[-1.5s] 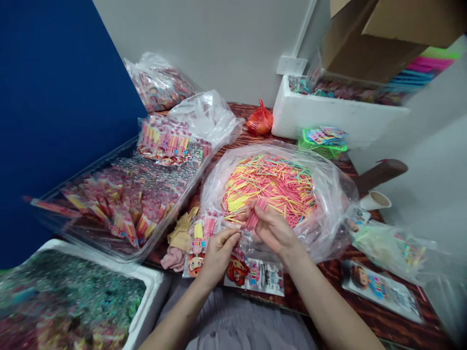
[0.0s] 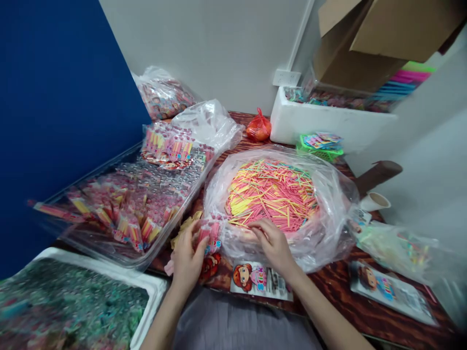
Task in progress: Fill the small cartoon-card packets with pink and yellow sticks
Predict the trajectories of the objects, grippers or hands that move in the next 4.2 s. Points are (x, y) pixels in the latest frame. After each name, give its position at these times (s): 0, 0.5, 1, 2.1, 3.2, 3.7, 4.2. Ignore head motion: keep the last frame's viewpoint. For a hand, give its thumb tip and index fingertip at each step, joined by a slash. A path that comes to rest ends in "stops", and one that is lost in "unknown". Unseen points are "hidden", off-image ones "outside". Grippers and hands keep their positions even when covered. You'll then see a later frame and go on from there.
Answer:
cartoon-card packet: (211, 248) (212, 244) (211, 240) (214, 234) (218, 243) stops
bunch of pink sticks: hidden hidden hidden (262, 196) (260, 213) (261, 218) (267, 223)
left hand: (206, 237)/(200, 223) (206, 236)/(205, 220) (215, 252)/(218, 238) (220, 247)/(224, 237) (257, 221)/(257, 205) (266, 229)/(260, 203) (269, 276)/(273, 263)
right hand: (254, 230)/(246, 231) (262, 211)/(255, 205) (260, 222)/(255, 219) (261, 199)/(259, 202) (260, 218)/(256, 217) (259, 219)/(254, 220) (265, 224)/(261, 227)

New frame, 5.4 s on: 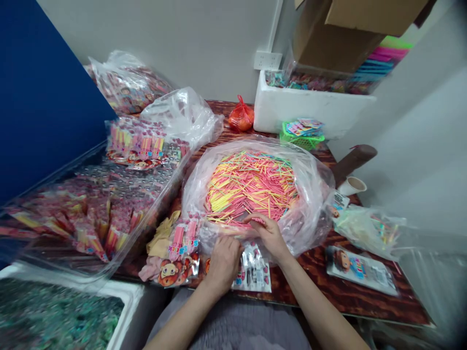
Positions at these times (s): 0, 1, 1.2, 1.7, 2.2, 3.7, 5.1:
cartoon-card packet: (243, 266) (238, 263) (234, 262) (219, 256) (210, 257) (200, 269) (216, 269)
bunch of pink sticks: (256, 222) (259, 223) (259, 219) (247, 217) (244, 210) (252, 226) (241, 225)
left hand: (242, 246)/(241, 253) (235, 242)/(241, 237) (230, 243)/(239, 237) (218, 237)/(215, 250) (210, 241)/(211, 249) (199, 247)/(196, 249) (225, 245)/(231, 245)
right hand: (252, 223)/(244, 222) (253, 223)/(246, 222) (254, 221)/(247, 220) (245, 216)/(238, 214) (242, 209)/(237, 210) (244, 226)/(236, 226) (244, 211)/(240, 215)

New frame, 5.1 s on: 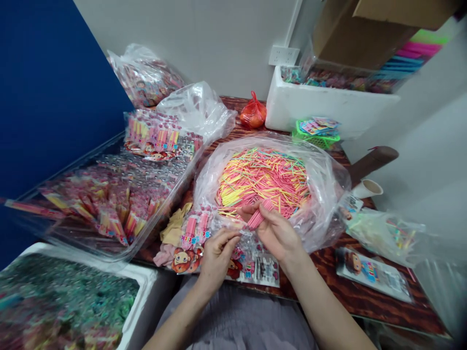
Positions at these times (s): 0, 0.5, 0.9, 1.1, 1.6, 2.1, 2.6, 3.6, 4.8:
cartoon-card packet: (235, 258) (236, 256) (231, 252) (224, 250) (221, 255) (212, 267) (201, 242) (201, 238) (202, 237)
bunch of pink sticks: (258, 218) (251, 219) (244, 222) (237, 224) (225, 240) (213, 257) (202, 228) (202, 225) (204, 225)
left hand: (238, 237)/(244, 238) (235, 236)/(240, 234) (229, 233)/(234, 229) (224, 231)/(228, 229) (219, 236)/(223, 236) (212, 242)/(214, 240) (190, 214)/(190, 209) (192, 215)/(184, 200) (245, 244)/(248, 229)
right hand: (261, 205)/(257, 209) (243, 227)/(237, 220) (249, 230)/(250, 195) (244, 232)/(235, 212) (231, 239)/(222, 239) (216, 248)/(203, 242) (255, 197)/(246, 186) (252, 192)/(255, 198) (261, 191)/(261, 191)

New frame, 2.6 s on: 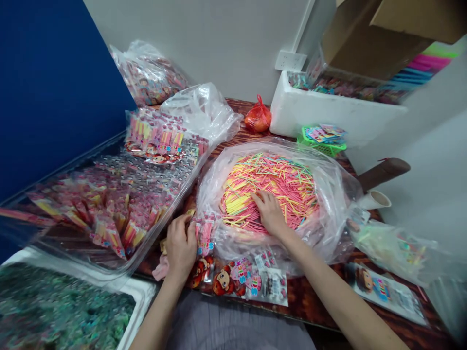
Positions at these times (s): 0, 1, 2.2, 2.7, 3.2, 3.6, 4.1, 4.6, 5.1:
cartoon-card packet: (239, 274) (239, 274) (239, 274) (239, 274) (239, 274) (239, 274) (239, 274) (258, 274) (258, 270)
bunch of pink sticks: hidden (261, 196) (266, 201) (266, 202) (275, 203) (268, 224) (275, 227) stops
left hand: (193, 222)/(193, 217) (196, 224)/(188, 208) (251, 257)/(255, 241) (250, 258)/(255, 245) (250, 257)/(253, 245) (253, 258)/(257, 241) (276, 247)/(277, 220) (252, 260)/(252, 263) (247, 255)/(256, 247)
right hand: (261, 205)/(252, 193) (259, 201)/(263, 207) (267, 199)/(267, 198) (267, 198)/(266, 196) (268, 204)/(267, 205) (264, 223)/(262, 224) (265, 227)/(259, 223) (266, 227)/(260, 227) (265, 227)/(260, 227)

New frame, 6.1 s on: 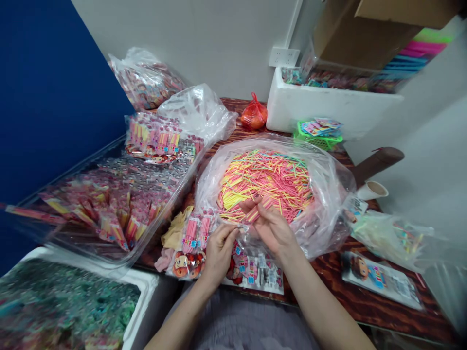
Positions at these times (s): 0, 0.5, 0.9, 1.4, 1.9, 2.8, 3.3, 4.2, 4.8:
cartoon-card packet: (236, 255) (232, 255) (220, 254) (197, 246) (198, 244) (182, 245) stops
cartoon-card packet: hidden hidden hidden (247, 271) (247, 271) (247, 271) (247, 271) (250, 269) (237, 253)
bunch of pink sticks: (257, 211) (245, 218) (220, 239) (193, 233) (193, 228) (191, 232) stops
bunch of pink sticks: hidden hidden hidden hidden hidden (243, 213) (257, 210) (263, 217) (267, 211)
left hand: (237, 230)/(242, 231) (233, 230)/(238, 228) (219, 230)/(225, 228) (185, 226)/(187, 225) (185, 219)/(188, 218) (232, 214)/(218, 190) (256, 215)/(253, 191) (252, 251)/(257, 250) (240, 222)/(244, 224)
right hand: (260, 203)/(254, 205) (251, 216)/(246, 205) (229, 235)/(220, 231) (254, 209)/(248, 211) (246, 209)/(243, 207) (244, 213)/(243, 220) (253, 213)/(249, 212) (259, 218)/(256, 220) (262, 211)/(258, 213)

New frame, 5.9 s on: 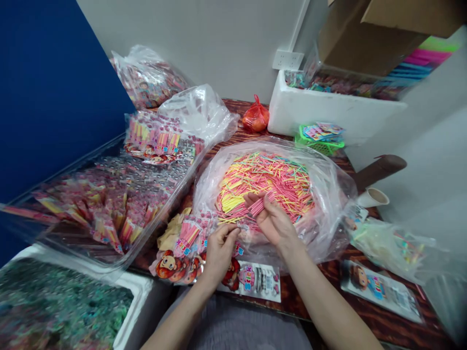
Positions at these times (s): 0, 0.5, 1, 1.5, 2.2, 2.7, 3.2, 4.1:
cartoon-card packet: (234, 258) (234, 256) (232, 256) (228, 257) (217, 253) (185, 250) stops
cartoon-card packet: (253, 280) (253, 280) (253, 280) (253, 280) (253, 280) (253, 280) (253, 271) (255, 266)
bunch of pink sticks: (259, 205) (247, 218) (237, 230) (229, 243) (221, 243) (192, 234) stops
left hand: (238, 229)/(242, 230) (237, 231)/(240, 231) (231, 230)/(235, 226) (225, 233)/(228, 229) (214, 234)/(216, 230) (239, 258)/(246, 242) (253, 257)/(251, 262) (254, 248)/(250, 264)
right hand: (266, 196)/(260, 197) (245, 217)/(241, 215) (244, 219)/(240, 220) (237, 230)/(231, 231) (245, 229)/(238, 221) (295, 241)/(290, 240) (300, 254)/(293, 253) (267, 251)/(267, 248)

